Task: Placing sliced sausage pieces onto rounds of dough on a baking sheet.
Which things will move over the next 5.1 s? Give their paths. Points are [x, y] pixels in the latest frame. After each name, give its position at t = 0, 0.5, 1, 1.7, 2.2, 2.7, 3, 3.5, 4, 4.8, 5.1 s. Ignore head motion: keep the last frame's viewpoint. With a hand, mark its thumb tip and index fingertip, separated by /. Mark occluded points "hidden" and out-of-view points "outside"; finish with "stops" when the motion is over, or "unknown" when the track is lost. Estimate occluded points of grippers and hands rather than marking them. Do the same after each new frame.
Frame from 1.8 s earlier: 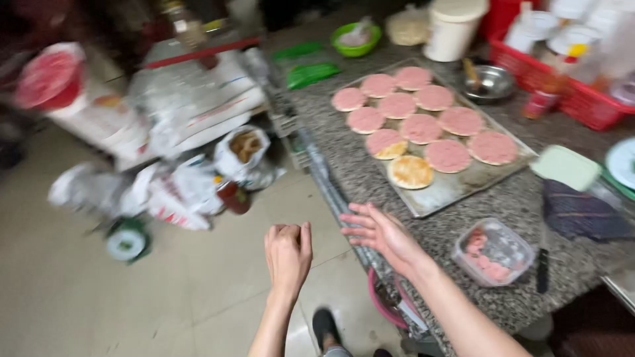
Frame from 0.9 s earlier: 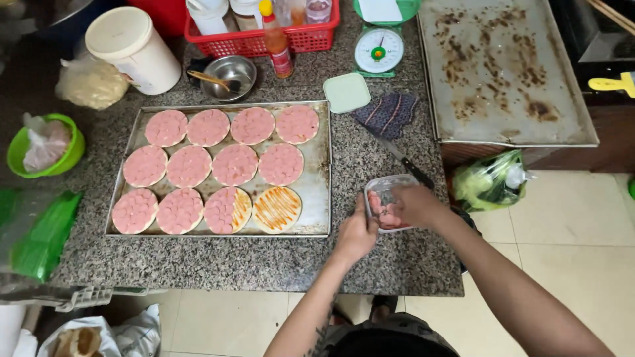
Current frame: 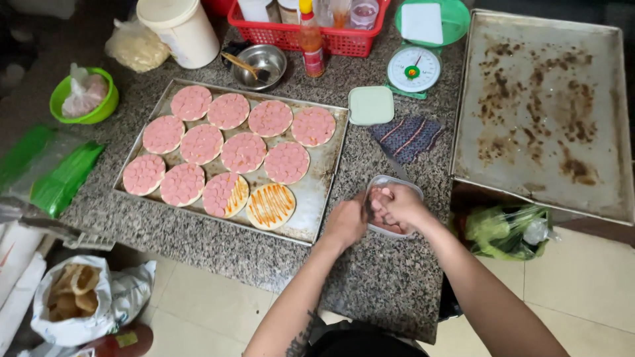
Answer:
handful of pink sausage slices: [382, 199] [329, 185] [238, 185] [253, 195] [258, 193] [259, 193] [255, 193] [247, 194] [266, 187] [255, 181] [251, 184]
left hand: [363, 212]/[363, 197] [327, 186]/[330, 183] [261, 193]/[262, 192] [242, 187]/[244, 187] [248, 185]/[250, 188] [248, 186]/[246, 185] [246, 182]/[247, 185] [255, 195]/[256, 193] [249, 161]/[251, 165] [248, 176]/[251, 174] [251, 186]/[255, 181]
right hand: [380, 198]/[379, 206] [342, 177]/[337, 173] [263, 179]/[261, 187] [269, 196]/[270, 194] [272, 194]/[272, 193] [275, 197]/[276, 194] [270, 196]/[270, 193] [262, 195]/[262, 196] [281, 197]/[280, 186] [275, 179]/[276, 181] [269, 177]/[273, 181]

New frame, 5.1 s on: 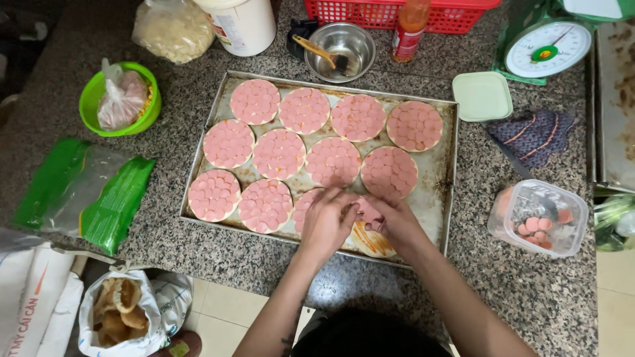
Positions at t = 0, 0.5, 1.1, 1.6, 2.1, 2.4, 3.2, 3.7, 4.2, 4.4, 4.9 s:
handful of pink sausage slices: [369, 212] [369, 221] [377, 212] [377, 214] [369, 216] [365, 218] [373, 217] [362, 224] [367, 221] stops
left hand: [357, 209]/[359, 202] [360, 212]/[356, 210] [333, 208]/[334, 209] [340, 205]/[335, 202] [352, 210]/[349, 204] [351, 216]/[347, 213] [338, 217]/[333, 211] [350, 219]/[347, 215] [336, 229]/[333, 234] [334, 223]/[328, 225] [334, 225]/[325, 214]
right hand: [367, 192]/[365, 194] [363, 203]/[362, 206] [378, 194]/[375, 201] [379, 197]/[375, 204] [367, 202]/[365, 203] [363, 204]/[361, 205] [374, 203]/[373, 208] [356, 210]/[355, 209] [365, 211]/[359, 207] stops

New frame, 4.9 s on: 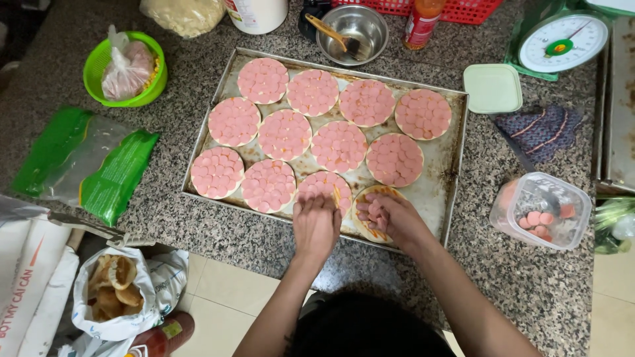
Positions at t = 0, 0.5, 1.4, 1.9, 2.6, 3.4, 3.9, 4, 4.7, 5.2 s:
handful of pink sausage slices: [374, 210] [373, 202] [362, 208] [362, 206] [369, 208] [360, 211] [372, 206] [372, 206] [368, 207] [366, 211]
left hand: [340, 212]/[332, 201] [373, 216]/[368, 204] [352, 201]/[351, 196] [354, 209]/[351, 207] [333, 219]/[328, 218] [352, 209]/[351, 207] [327, 191]/[325, 197] [338, 193]/[337, 198] [351, 192]/[347, 195] [352, 205]/[350, 204]
right hand: [376, 198]/[368, 196] [373, 184]/[362, 184] [361, 200]/[357, 193] [360, 197]/[358, 190] [371, 201]/[370, 195] [360, 202]/[359, 197] [372, 199]/[372, 193] [373, 199]/[373, 194] [372, 193]/[370, 192] [362, 196]/[364, 197]

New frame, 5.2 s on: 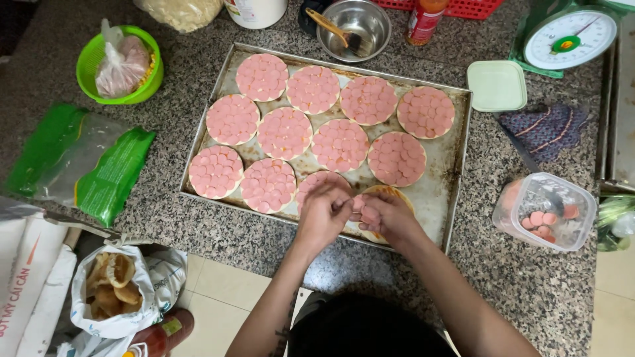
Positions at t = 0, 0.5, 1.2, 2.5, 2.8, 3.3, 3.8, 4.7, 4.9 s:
handful of pink sausage slices: [365, 211] [369, 207] [356, 213] [369, 220] [404, 227] [432, 249] [429, 233] [414, 220] [422, 214]
left hand: [351, 206]/[349, 204] [338, 202]/[335, 208] [344, 205]/[342, 209] [349, 222]/[345, 223] [388, 238]/[387, 236] [434, 251]/[430, 248] [427, 232]/[421, 233] [423, 215]/[415, 218] [397, 205]/[393, 205]
right hand: [361, 196]/[363, 197] [370, 192]/[370, 192] [354, 200]/[352, 198] [372, 202]/[364, 206] [409, 212]/[397, 210] [435, 224]/[421, 227] [428, 214]/[420, 214] [413, 205]/[408, 206] [430, 199]/[423, 202]

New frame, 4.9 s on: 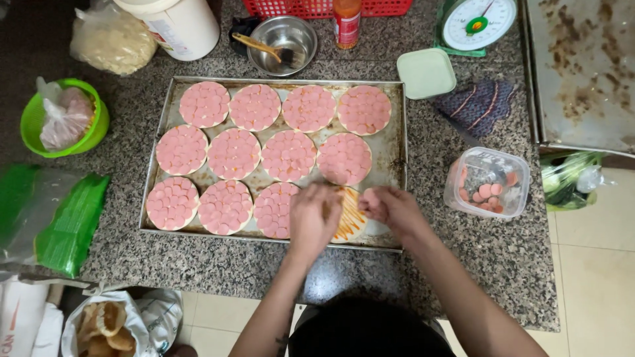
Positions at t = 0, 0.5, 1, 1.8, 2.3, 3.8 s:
handful of pink sausage slices: [370, 204] [384, 207] [380, 208] [373, 207] stops
left hand: [338, 200]/[335, 200] [346, 192]/[341, 197] [345, 187]/[339, 182] [334, 199]/[332, 203] [344, 200]/[338, 204] [344, 209]/[338, 213]
right hand: [374, 189]/[370, 193] [388, 191]/[379, 201] [383, 191]/[378, 196] [376, 192]/[374, 193] [374, 197]/[372, 195] [371, 203]/[368, 199]

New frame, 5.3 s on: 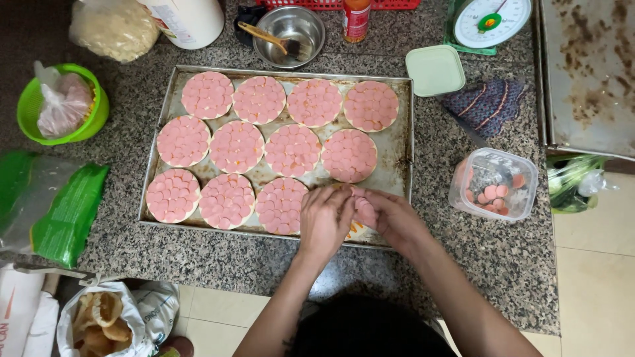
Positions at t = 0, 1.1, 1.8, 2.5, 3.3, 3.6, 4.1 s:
handful of pink sausage slices: [363, 208] [376, 203] [371, 207] [367, 210] [369, 213] [369, 211] [363, 209]
left hand: [355, 199]/[353, 195] [339, 216]/[338, 218] [342, 217]/[336, 220] [328, 214]/[326, 220] [342, 228]/[334, 235] [332, 227]/[331, 226] [338, 217]/[341, 215]
right hand: [363, 191]/[353, 188] [374, 195]/[373, 192] [371, 199]/[370, 196] [369, 207]/[364, 197] [367, 205]/[366, 199] [370, 201]/[369, 197] [362, 202]/[360, 198]

